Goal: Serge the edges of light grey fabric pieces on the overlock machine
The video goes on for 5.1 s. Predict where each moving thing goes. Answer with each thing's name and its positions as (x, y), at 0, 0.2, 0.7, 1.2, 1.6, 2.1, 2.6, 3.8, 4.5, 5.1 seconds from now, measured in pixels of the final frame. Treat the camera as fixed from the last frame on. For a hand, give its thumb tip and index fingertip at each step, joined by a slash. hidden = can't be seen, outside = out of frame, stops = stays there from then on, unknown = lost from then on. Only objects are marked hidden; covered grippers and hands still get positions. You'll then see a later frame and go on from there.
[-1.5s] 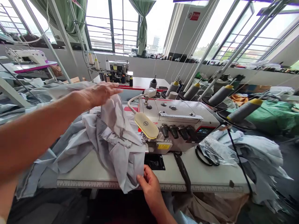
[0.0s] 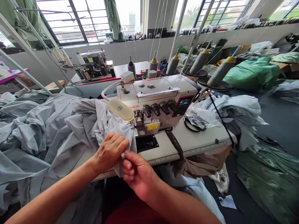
light grey fabric piece: (112, 129) (117, 131) (127, 143) (127, 143) (124, 134) (112, 130) (116, 134) (123, 151) (118, 136) (115, 134)
left hand: (124, 146)/(127, 145) (129, 141)/(127, 144) (131, 132)/(133, 135) (129, 137)/(134, 137) (136, 145)/(138, 141) (138, 146)/(137, 140) (130, 144)/(131, 143) (124, 138)/(127, 138) (132, 148)/(134, 144) (131, 146)/(135, 146)
right hand: (124, 154)/(128, 161) (138, 148)/(139, 144) (135, 145)/(134, 150) (135, 141)/(134, 147) (136, 141)/(134, 148) (136, 140)/(133, 148) (136, 145)/(134, 148) (137, 201)/(140, 198) (134, 145)/(135, 152) (134, 145)/(133, 150)

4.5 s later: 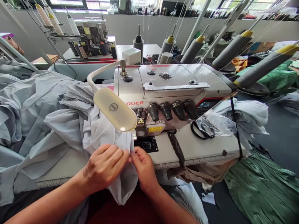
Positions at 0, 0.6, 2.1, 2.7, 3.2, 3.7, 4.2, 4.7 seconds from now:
light grey fabric piece: (110, 138) (106, 136) (101, 129) (106, 130) (116, 152) (111, 147) (116, 151) (116, 153)
left hand: (126, 158)/(130, 153) (125, 155)/(130, 154) (125, 145)/(129, 136) (109, 143)/(116, 139) (120, 136)/(114, 141) (119, 122)/(116, 123) (119, 135)/(123, 134) (119, 133)/(120, 137)
right hand: (130, 152)/(129, 159) (129, 151)/(128, 157) (130, 153)/(127, 155) (130, 152)/(129, 148) (136, 147)/(136, 158) (129, 149)/(130, 158) (138, 147)/(138, 142) (129, 153)/(129, 144)

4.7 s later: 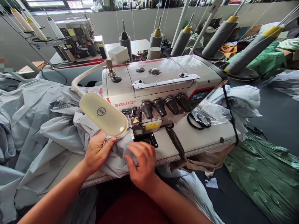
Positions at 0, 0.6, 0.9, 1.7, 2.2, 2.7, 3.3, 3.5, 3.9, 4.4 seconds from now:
light grey fabric piece: (114, 156) (115, 155) (114, 156) (95, 135) (95, 134) (96, 136) (93, 133) (95, 135) (90, 131) (90, 134)
left hand: (115, 136)/(117, 139) (114, 136)/(119, 136) (112, 140)/(117, 140) (125, 145)/(130, 140) (121, 151)/(126, 148) (122, 148)/(126, 150) (121, 146)/(125, 143) (123, 153)/(127, 150) (125, 142)/(129, 130) (122, 145)/(127, 144)
right hand: (127, 153)/(126, 144) (133, 151)/(132, 156) (130, 154)/(128, 156) (128, 144)/(127, 148) (130, 152)/(126, 154) (129, 149)/(128, 153) (130, 151)/(129, 156) (131, 145)/(131, 149) (130, 147)/(129, 153) (130, 147)/(130, 154)

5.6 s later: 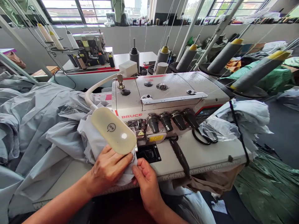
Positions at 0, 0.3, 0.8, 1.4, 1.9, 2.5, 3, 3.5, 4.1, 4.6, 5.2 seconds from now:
light grey fabric piece: (96, 142) (95, 143) (96, 138) (106, 178) (112, 169) (117, 174) (119, 175) (98, 145) (112, 167) (102, 160) (100, 175)
left hand: (126, 162)/(133, 157) (126, 157)/(132, 151) (121, 155)/(125, 150) (120, 149)/(122, 146) (118, 136)/(117, 134) (122, 156)/(122, 157) (123, 152)/(123, 152) (129, 161)/(132, 159) (114, 155)/(112, 142) (71, 108)/(86, 107) (104, 149)/(109, 152)
right hand: (133, 165)/(134, 172) (132, 159)/(131, 165) (132, 158)/(132, 159) (124, 198)/(121, 180) (134, 164)/(135, 175) (135, 160)/(135, 169) (136, 158)/(141, 172) (129, 164)/(129, 170) (127, 169)/(123, 168) (107, 218)/(104, 199) (140, 154)/(136, 163)

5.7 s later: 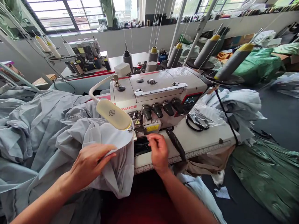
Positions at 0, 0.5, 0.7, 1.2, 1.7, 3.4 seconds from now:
light grey fabric piece: (110, 149) (113, 163) (103, 137) (101, 134) (105, 136) (98, 135)
left hand: (114, 153)/(116, 149) (121, 149)/(123, 154) (125, 150)/(128, 153) (127, 144)/(130, 143) (113, 148)/(119, 144) (121, 133)/(123, 136)
right hand: (151, 137)/(147, 136) (127, 156)/(123, 157) (131, 154)/(125, 150) (127, 152)/(124, 145) (128, 166)/(124, 162) (114, 195)/(114, 200)

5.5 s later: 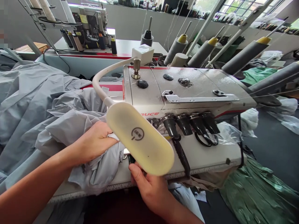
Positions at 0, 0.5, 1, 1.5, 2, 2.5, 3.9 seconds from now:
light grey fabric piece: (98, 161) (86, 145) (97, 142) (100, 148) (116, 169) (98, 154) (110, 176)
left hand: (121, 131)/(125, 140) (126, 158)/(133, 159) (131, 167)/(133, 163) (127, 171)/(127, 179) (126, 152)/(126, 149) (131, 158)/(134, 158) (127, 153)/(127, 154)
right hand: (132, 163)/(126, 147) (147, 151)/(139, 149) (154, 160)/(151, 149) unknown

